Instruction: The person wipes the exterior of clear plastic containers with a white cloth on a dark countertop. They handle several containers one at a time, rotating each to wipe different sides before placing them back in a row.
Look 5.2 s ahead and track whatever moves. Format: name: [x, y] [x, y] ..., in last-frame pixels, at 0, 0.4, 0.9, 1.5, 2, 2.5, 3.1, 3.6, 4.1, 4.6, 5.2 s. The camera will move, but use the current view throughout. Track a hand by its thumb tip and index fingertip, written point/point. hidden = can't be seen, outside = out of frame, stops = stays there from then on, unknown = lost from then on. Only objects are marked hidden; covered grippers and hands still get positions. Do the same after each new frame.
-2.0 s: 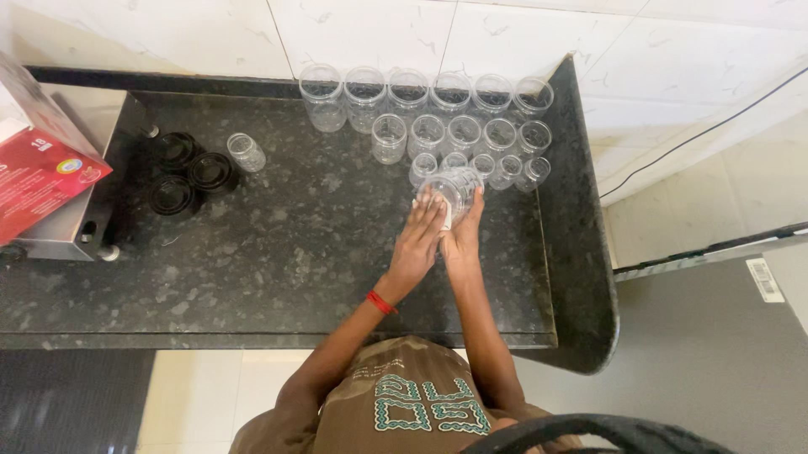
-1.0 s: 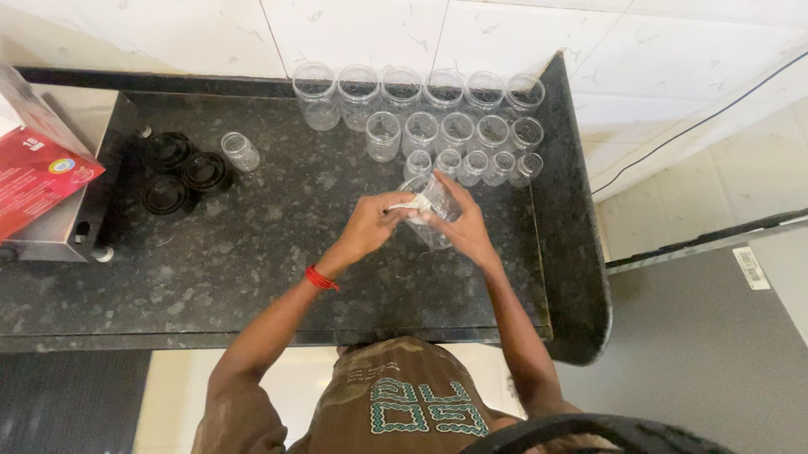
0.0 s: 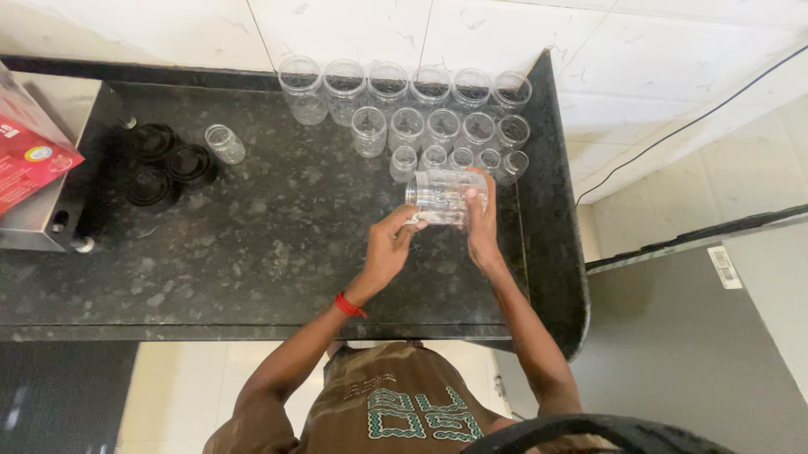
clear plastic jar: [447, 198] [457, 199] [447, 201] [432, 180] [461, 174] [474, 173] [476, 178] [484, 177] [487, 178] [481, 182] [490, 179]
white cloth: [415, 218] [430, 216] [436, 222] [426, 200] [418, 195] [419, 208] [439, 206] [445, 215] [449, 216] [447, 219] [456, 208]
left hand: [418, 223]/[418, 207] [427, 211]/[431, 199] [435, 222]/[435, 211] [425, 201]/[423, 191] [407, 179]/[416, 180] [401, 194]/[411, 193] [446, 186]/[441, 173] [452, 189]/[453, 183] [452, 187]/[455, 184] [451, 193]/[445, 188] [451, 188]/[452, 182]
right hand: [475, 191]/[471, 171] [470, 191]/[485, 167] [480, 174]/[450, 186] [460, 159]/[441, 160] [476, 167]/[474, 145] [489, 162]/[486, 146] [484, 176]/[491, 151] [491, 183]/[504, 155] [488, 193]/[509, 160] [478, 205]/[497, 170] [478, 204]/[504, 177]

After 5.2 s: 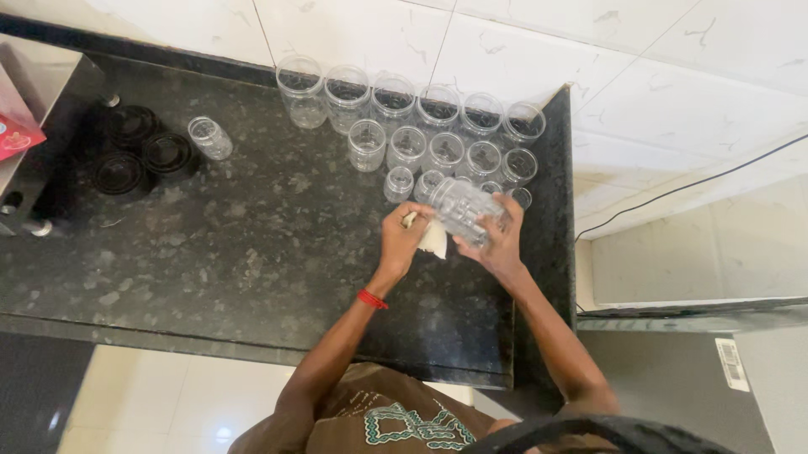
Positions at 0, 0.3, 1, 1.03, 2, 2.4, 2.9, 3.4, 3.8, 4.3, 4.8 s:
right hand: [454, 234]/[481, 211] [461, 228]/[495, 198] [467, 218]/[488, 188] [466, 219]/[488, 189] [464, 222]/[487, 191] [464, 222]/[489, 189] [452, 236]/[473, 204] [451, 236]/[471, 210] [459, 228]/[491, 197] [466, 217]/[487, 188] [462, 220]/[480, 193]

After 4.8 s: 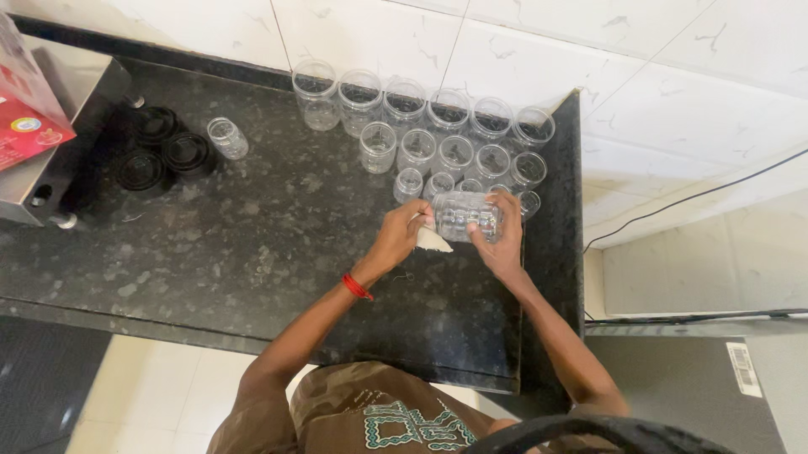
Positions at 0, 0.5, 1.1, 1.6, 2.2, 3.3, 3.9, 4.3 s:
clear plastic jar: [467, 217] [464, 217] [472, 211] [472, 216] [471, 228] [467, 235] [458, 238] [467, 236]
white cloth: [431, 237] [434, 239] [413, 208] [450, 224] [433, 232] [447, 238] [458, 244] [471, 254]
left hand: [424, 217]/[428, 212] [426, 219]/[426, 216] [410, 198]/[410, 193] [447, 225]/[448, 211] [444, 264]/[464, 245] [451, 281]/[482, 251] [451, 264]/[486, 246] [465, 275]/[481, 252]
right hand: [471, 223]/[490, 196] [461, 229]/[484, 203] [509, 196]/[496, 187] [497, 198]/[483, 195] [495, 203]/[480, 198] [492, 210]/[475, 203] [484, 213]/[471, 206] [497, 215]/[480, 196]

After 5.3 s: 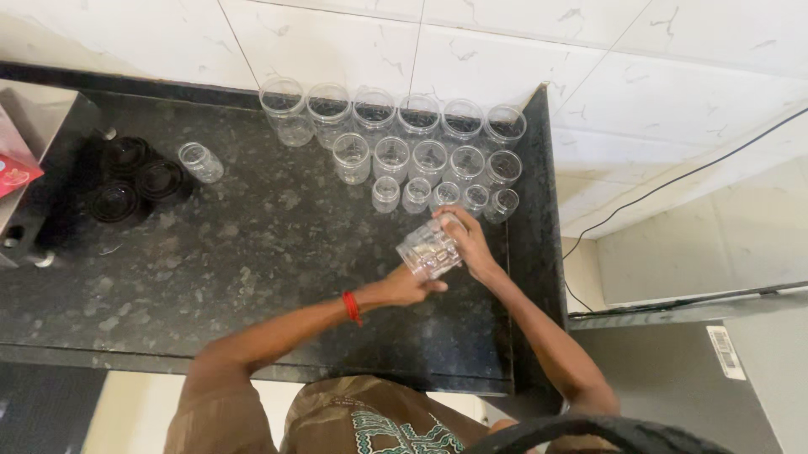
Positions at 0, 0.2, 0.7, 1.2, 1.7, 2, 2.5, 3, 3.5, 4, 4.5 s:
clear plastic jar: [433, 247] [434, 245] [436, 235] [442, 232] [440, 229] [430, 229] [438, 225] [433, 231] [445, 221] [445, 223] [429, 236]
white cloth: [434, 256] [439, 256] [447, 252] [446, 249] [436, 253] [411, 239] [430, 228] [427, 234] [407, 241] [407, 244] [410, 250]
left hand: [440, 289]/[456, 250] [430, 287]/[457, 251] [438, 279]/[460, 243] [448, 278]/[456, 251] [436, 275]/[441, 258] [412, 268]/[436, 244] [434, 261]/[453, 236] [427, 248]/[452, 233] [409, 261]/[432, 240] [414, 266]/[433, 242] [419, 269]/[434, 246]
right hand: [445, 220]/[436, 213] [448, 220]/[438, 213] [462, 211]/[444, 198] [458, 206]/[447, 201] [464, 201]/[447, 201] [454, 204]/[440, 202] [461, 202]/[448, 198] [448, 198]/[434, 202] [465, 192]/[453, 191] [465, 193]/[452, 191] [449, 204]/[437, 201]

